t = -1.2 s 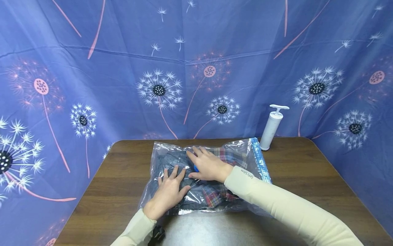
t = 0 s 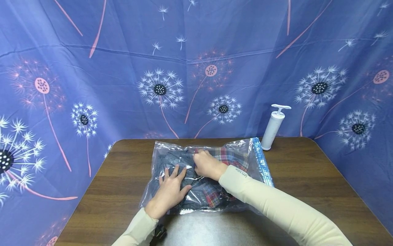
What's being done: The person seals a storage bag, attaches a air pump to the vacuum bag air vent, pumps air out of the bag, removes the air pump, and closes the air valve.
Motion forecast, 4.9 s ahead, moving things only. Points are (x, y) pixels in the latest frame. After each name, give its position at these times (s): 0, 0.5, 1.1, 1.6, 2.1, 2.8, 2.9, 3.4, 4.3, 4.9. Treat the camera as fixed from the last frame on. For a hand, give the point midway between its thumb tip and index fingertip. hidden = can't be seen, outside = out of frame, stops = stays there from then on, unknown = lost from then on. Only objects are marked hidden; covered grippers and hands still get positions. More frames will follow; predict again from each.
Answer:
right hand: (201, 168) (201, 168) (195, 164) (200, 166) (201, 169) (201, 171) (198, 167) (195, 163) (199, 168) (192, 163)

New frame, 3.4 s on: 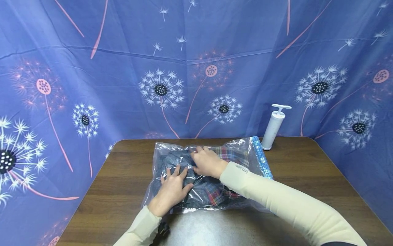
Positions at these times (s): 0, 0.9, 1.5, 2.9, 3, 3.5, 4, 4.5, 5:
right hand: (196, 163) (200, 167) (193, 163) (201, 170) (201, 171) (198, 166) (201, 170) stops

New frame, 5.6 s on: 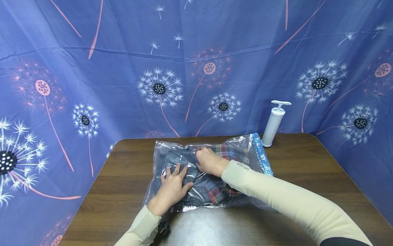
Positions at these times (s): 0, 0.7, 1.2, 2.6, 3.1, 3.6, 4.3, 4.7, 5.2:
round blue valve cap: (199, 165) (199, 165) (217, 159) hidden hidden (327, 182) stops
right hand: (202, 164) (203, 165) (220, 163) unknown

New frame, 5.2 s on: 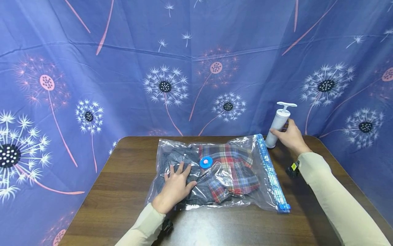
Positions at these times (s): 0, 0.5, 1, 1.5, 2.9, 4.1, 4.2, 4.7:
white hand air pump: (278, 126) (278, 126) (280, 115) (236, 118) (199, 141) (197, 144) (195, 145) (209, 141)
right hand: (284, 123) (284, 124) (286, 111) (239, 115) (199, 137) (197, 142) (195, 142) (211, 137)

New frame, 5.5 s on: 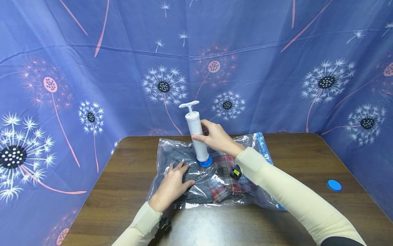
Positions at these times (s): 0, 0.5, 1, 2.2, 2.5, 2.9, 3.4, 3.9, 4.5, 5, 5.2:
white hand air pump: (197, 135) (201, 135) (199, 135) (201, 143) (204, 142) stops
right hand: (197, 130) (202, 129) (199, 131) (201, 142) (203, 140) (203, 140) (206, 140) (207, 132) (209, 133) (208, 134) (207, 135)

